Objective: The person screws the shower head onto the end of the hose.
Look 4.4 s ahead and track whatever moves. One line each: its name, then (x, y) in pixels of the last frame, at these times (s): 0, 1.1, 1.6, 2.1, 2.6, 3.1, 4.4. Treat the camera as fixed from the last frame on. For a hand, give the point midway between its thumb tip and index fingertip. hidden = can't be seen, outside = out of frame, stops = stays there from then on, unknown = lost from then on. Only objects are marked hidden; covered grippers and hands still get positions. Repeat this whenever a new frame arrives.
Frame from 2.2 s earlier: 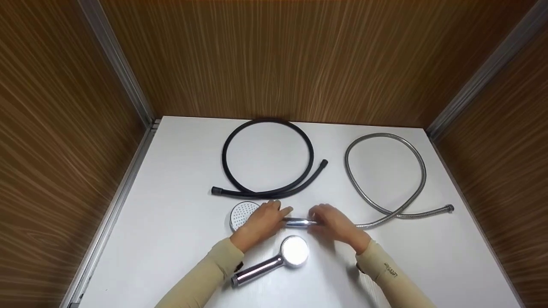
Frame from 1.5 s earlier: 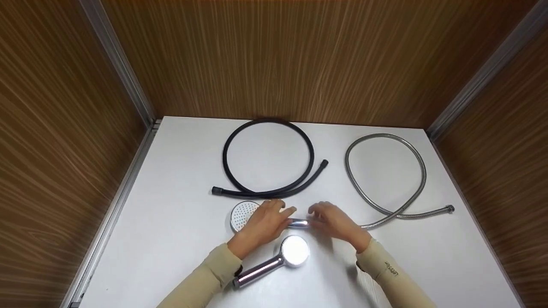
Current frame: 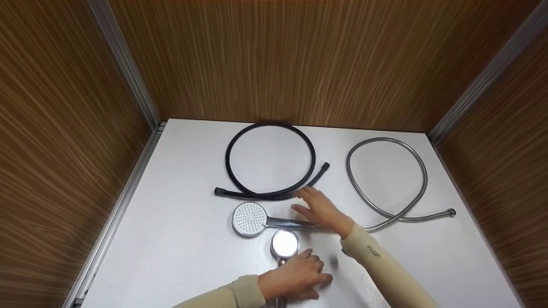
chrome shower head: (284, 250) (280, 250) (282, 249) (282, 250) (280, 251) (278, 250) (251, 234)
left hand: (326, 284) (316, 288) (295, 284) (297, 285) (304, 291) (304, 281) (287, 256)
right hand: (297, 198) (258, 188) (253, 190) (250, 191) (246, 190) (247, 194) (246, 189)

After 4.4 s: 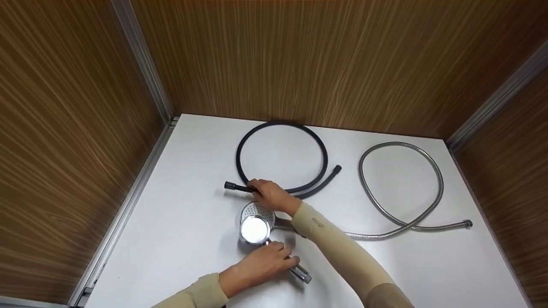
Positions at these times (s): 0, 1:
chrome shower head: (259, 234) (220, 215)
left hand: (295, 260) (264, 232)

